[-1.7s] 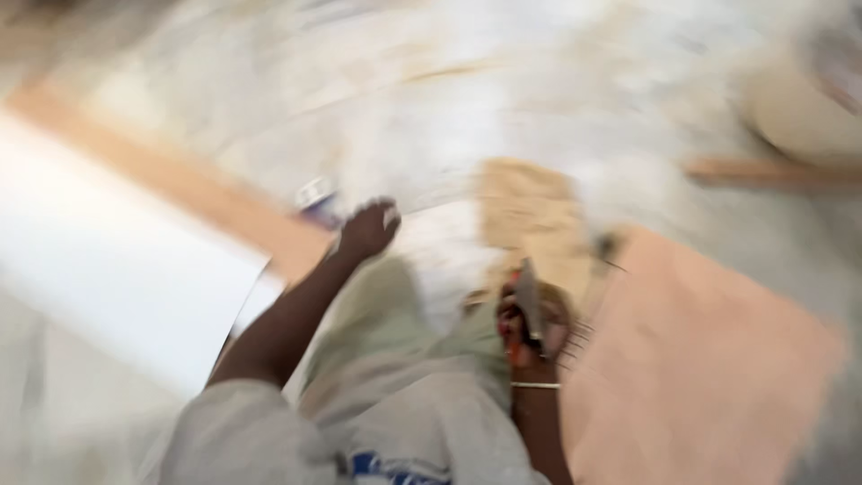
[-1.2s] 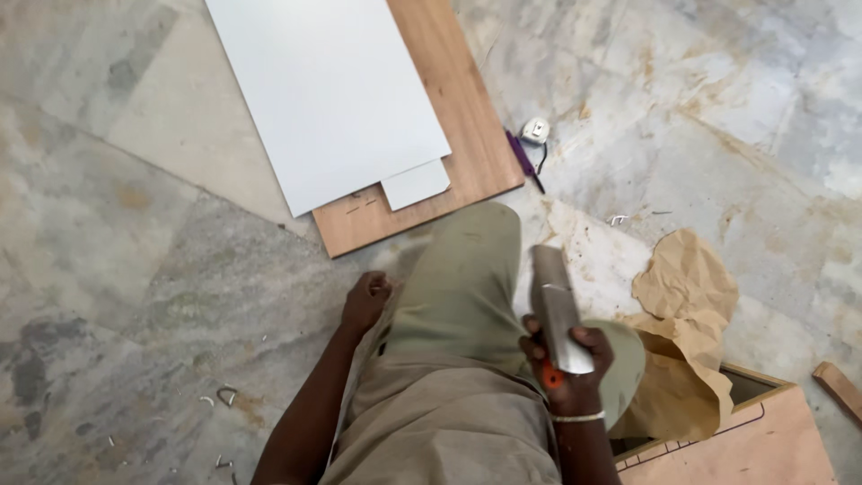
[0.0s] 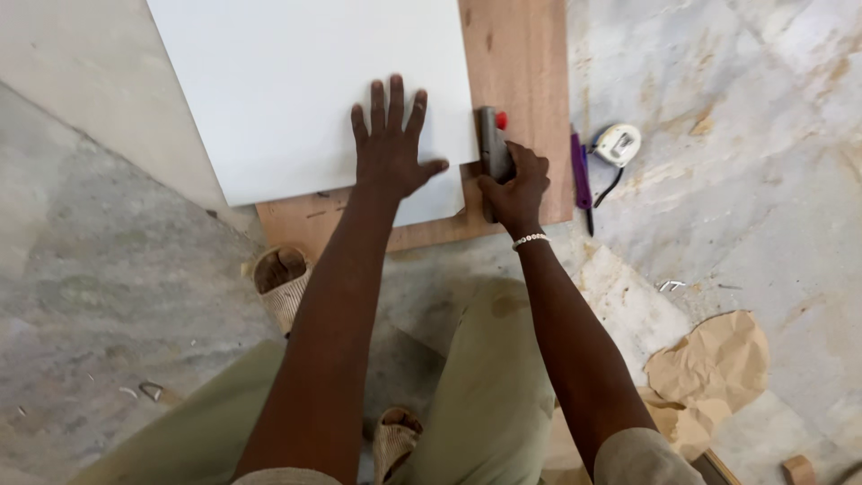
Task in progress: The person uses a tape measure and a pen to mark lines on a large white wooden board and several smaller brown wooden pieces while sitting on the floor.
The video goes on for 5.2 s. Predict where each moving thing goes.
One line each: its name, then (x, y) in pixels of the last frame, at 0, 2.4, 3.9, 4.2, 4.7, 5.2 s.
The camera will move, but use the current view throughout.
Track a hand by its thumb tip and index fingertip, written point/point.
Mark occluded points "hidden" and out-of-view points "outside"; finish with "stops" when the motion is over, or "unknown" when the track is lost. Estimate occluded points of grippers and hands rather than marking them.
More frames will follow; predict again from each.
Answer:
metal hand plane with red knob: (493, 151) (471, 72) hidden (471, 115) outside (468, 81)
left hand: (447, 168)/(419, 90) (441, 143)/(425, 50) (427, 112)/outside (422, 51)/outside outside outside
right hand: (483, 180)/(504, 144) (484, 21)/(492, 39) unknown

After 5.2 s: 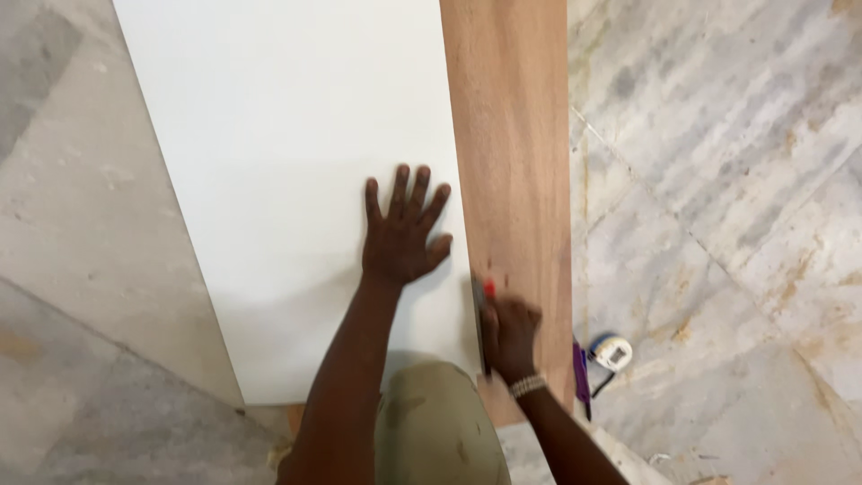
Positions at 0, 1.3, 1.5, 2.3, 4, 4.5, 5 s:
metal hand plane with red knob: (483, 318) (467, 186) (465, 166) outside (445, 7) outside (450, 43)
left hand: (448, 242)/(445, 191) (446, 239)/(445, 191) (445, 215)/(443, 160) (442, 145)/(419, 40) (433, 66)/outside (434, 55)/outside (437, 63)/outside

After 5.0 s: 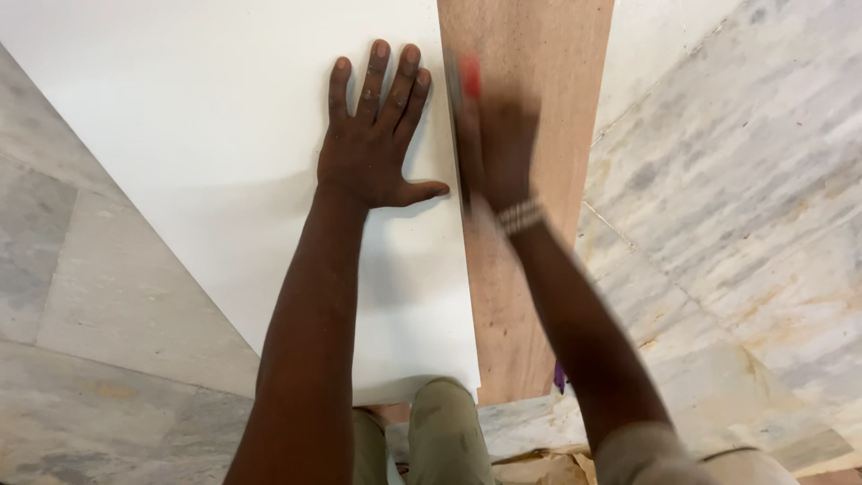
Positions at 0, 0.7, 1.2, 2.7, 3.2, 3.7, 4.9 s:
metal hand plane with red knob: (463, 124) (448, 5) (457, 77) outside (474, 105) (487, 248) (489, 295)
left hand: (450, 189)/(421, 67) (446, 183)/(422, 64) (430, 122)/(417, 25) outside outside (412, 43)/outside (425, 469)/(440, 458)
right hand: (470, 126)/(478, 91) (464, 25)/(470, 13) (456, 62)/(475, 46) outside unknown

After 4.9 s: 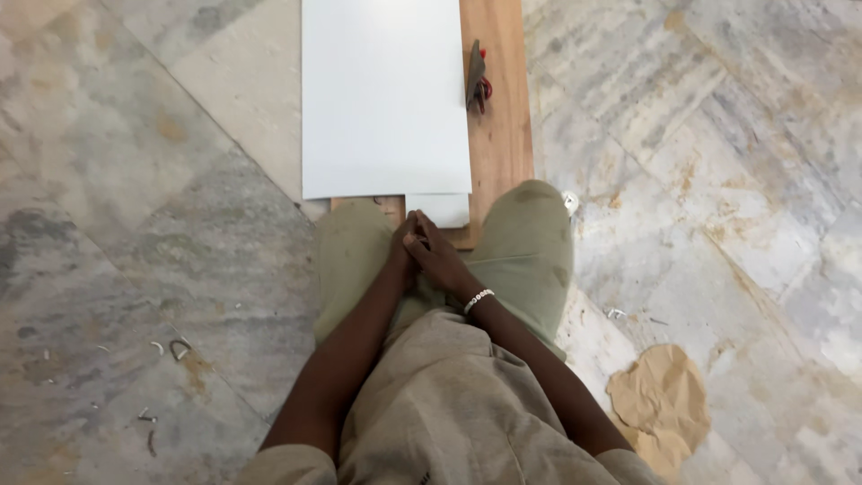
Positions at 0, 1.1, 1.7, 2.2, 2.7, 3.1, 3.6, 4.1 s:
metal hand plane with red knob: (478, 78) (478, 78) (478, 78) (478, 78) (478, 78) (478, 78) (478, 78) (463, 38)
large white laminate board: (384, 88) (387, 107) (381, 108) (373, 129) (368, 113) stops
left hand: (414, 212)/(429, 225) (386, 193)/(384, 193) (388, 260)/(375, 258) (389, 263)/(380, 261) (397, 203)/(400, 201) (351, 159)/(369, 156) (437, 35)/(422, 23) outside
right hand: (407, 238)/(417, 210) (469, 230)/(479, 229) (466, 247)/(477, 241) (436, 264)/(451, 251) (372, 144)/(379, 134) (339, 154)/(338, 156) (499, 94)/(507, 88) (466, 38)/(469, 34)

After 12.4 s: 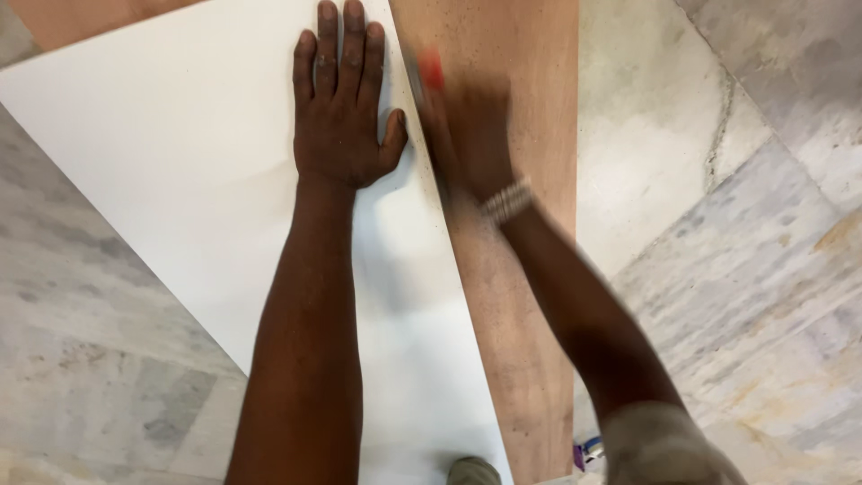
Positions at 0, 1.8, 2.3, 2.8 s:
metal hand plane with red knob: (434, 119) (503, 271) (529, 310) (507, 340)
right hand: (449, 107)/(453, 83) (520, 270)/(518, 253) (536, 320)/(525, 313) (511, 323)/(527, 311)

